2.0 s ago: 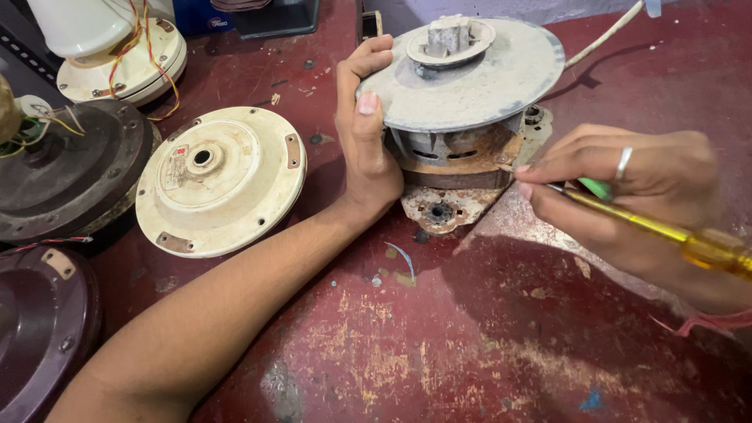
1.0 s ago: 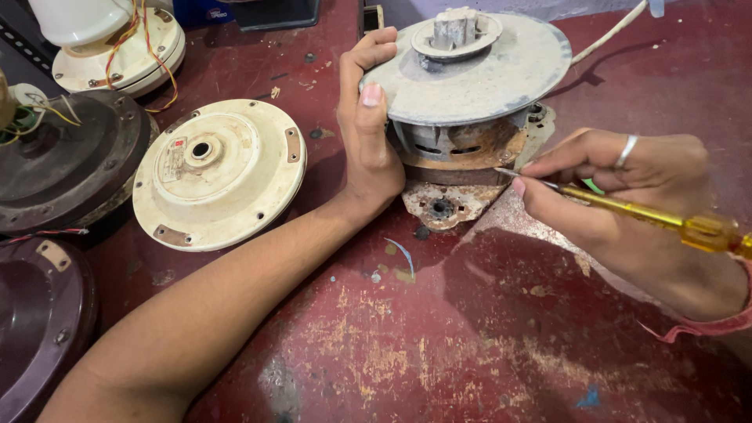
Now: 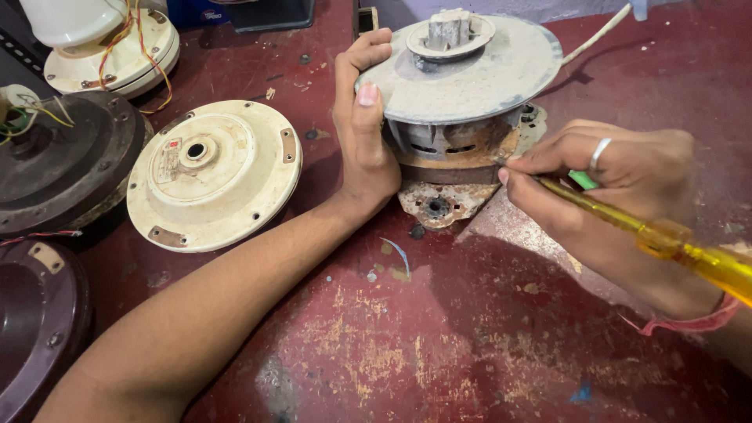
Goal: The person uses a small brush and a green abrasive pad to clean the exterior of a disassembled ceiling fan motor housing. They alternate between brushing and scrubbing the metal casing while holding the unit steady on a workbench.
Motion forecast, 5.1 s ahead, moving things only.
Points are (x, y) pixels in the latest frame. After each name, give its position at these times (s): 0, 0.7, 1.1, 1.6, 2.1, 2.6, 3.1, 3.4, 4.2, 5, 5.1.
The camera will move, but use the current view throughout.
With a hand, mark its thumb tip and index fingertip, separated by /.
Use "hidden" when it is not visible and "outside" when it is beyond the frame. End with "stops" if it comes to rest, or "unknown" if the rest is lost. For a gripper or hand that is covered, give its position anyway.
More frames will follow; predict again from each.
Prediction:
yellow-handled screwdriver: (649, 233) (670, 210) (672, 202) (711, 197) (674, 187) (668, 194) (668, 197) (674, 184) (674, 219) (682, 128) (684, 105)
right hand: (516, 169)/(521, 168) (521, 157)/(528, 164) (514, 161)/(521, 161) (579, 145)/(591, 144) (583, 167)/(573, 154) (566, 178)/(564, 174) (575, 170)/(570, 176) (577, 160)/(572, 166) (564, 175)/(566, 179) (577, 147)/(563, 134) (575, 128)/(562, 124)

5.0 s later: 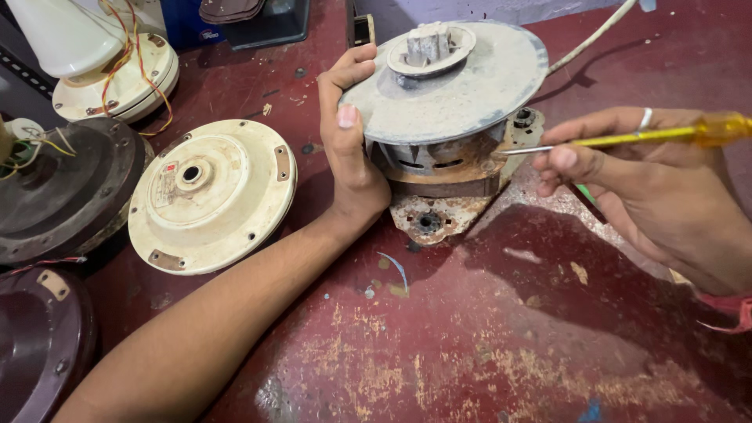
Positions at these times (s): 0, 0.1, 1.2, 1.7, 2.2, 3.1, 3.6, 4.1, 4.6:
yellow-handled screwdriver: (676, 133) (676, 109) (679, 80) (682, 83) (678, 95) (676, 91) (677, 98) (687, 106) (691, 105)
right hand: (568, 155)/(554, 143) (565, 136)/(552, 132) (555, 124)/(544, 125) (536, 131)/(530, 125) (530, 138)/(526, 137) (531, 138)/(527, 141) (536, 140)/(534, 135) (544, 130)/(542, 130) (541, 138)/(542, 137)

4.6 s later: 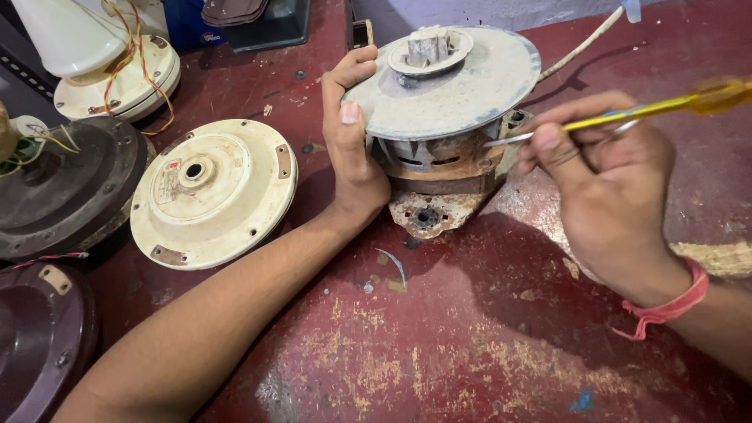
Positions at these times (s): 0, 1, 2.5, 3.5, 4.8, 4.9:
yellow-handled screwdriver: (677, 103) (657, 229) (651, 226) (600, 280) (666, 243) (663, 233)
right hand: (536, 136)/(537, 135) (533, 199)/(520, 201) (517, 184)/(540, 188) (493, 200)/(508, 199) (549, 175)/(560, 168) (544, 174)/(552, 158)

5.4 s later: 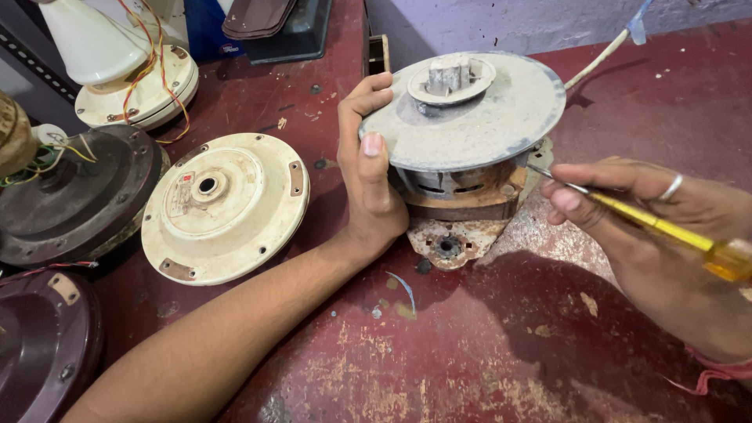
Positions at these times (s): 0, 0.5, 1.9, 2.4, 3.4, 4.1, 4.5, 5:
yellow-handled screwdriver: (696, 241) (699, 190) (667, 114) (669, 116) (675, 122) (676, 113) (702, 120) (684, 105)
right hand: (563, 194)/(555, 178) (560, 189)/(553, 176) (561, 139)/(547, 158) (566, 140)/(550, 157) (540, 164)/(528, 173) (541, 158)/(530, 173) (559, 150)/(544, 161) (545, 150)/(536, 162)

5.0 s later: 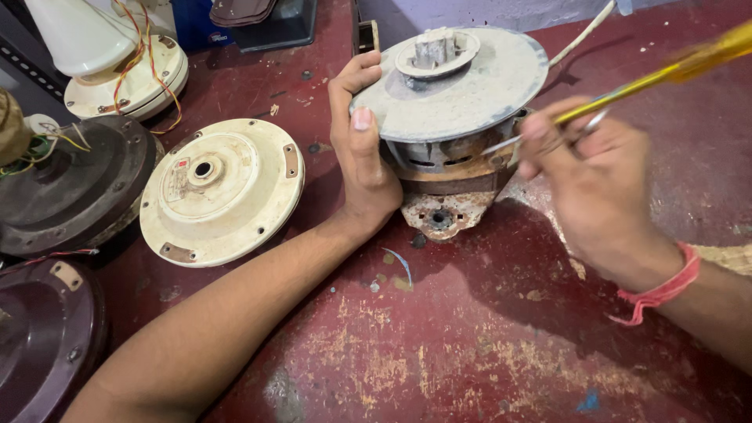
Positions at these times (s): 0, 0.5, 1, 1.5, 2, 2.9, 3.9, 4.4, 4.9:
yellow-handled screwdriver: (664, 74) (641, 113) (646, 165) (653, 165) (660, 158) hidden (661, 123) stops
green abrasive strip: hidden hidden hidden hidden hidden (596, 176) (583, 185) (529, 141) (451, 165)
left hand: (364, 114)/(378, 78) (364, 112)/(377, 76) (365, 118)/(378, 79) (364, 115)/(377, 78) (368, 117)/(378, 79) (368, 110)/(373, 76) (380, 127)/(394, 89) (381, 126)/(393, 95) (381, 128)/(391, 96)
right hand: (532, 123)/(524, 135) (508, 153)/(498, 154) (535, 162)/(536, 168) (512, 165)/(508, 163) (522, 164)/(521, 163) unknown

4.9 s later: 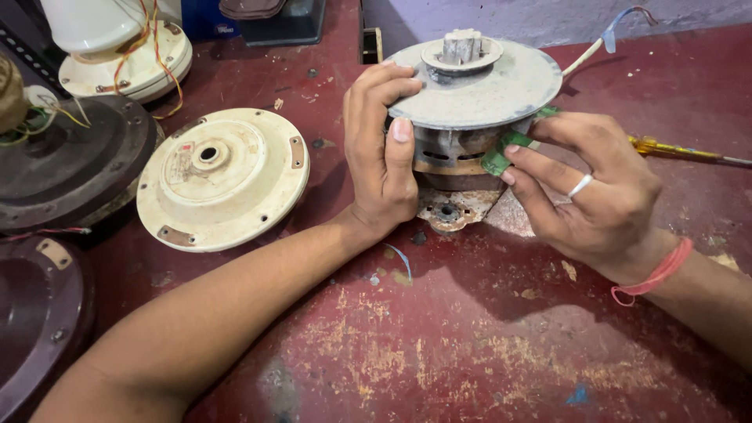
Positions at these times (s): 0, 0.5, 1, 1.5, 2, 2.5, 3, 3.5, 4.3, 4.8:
green abrasive strip: (512, 143) (522, 105) (555, 103) (599, 87) (597, 99) (601, 95) (621, 83) (612, 103) (599, 95) hidden
right hand: (507, 172)/(510, 156) (509, 156)/(516, 143) (499, 167)/(510, 159) (511, 157)/(521, 151) (506, 158)/(518, 152) (511, 150)/(523, 144) (526, 142)/(539, 141) (527, 143)/(530, 142) (543, 146)/(536, 152) (553, 163)/(532, 164)

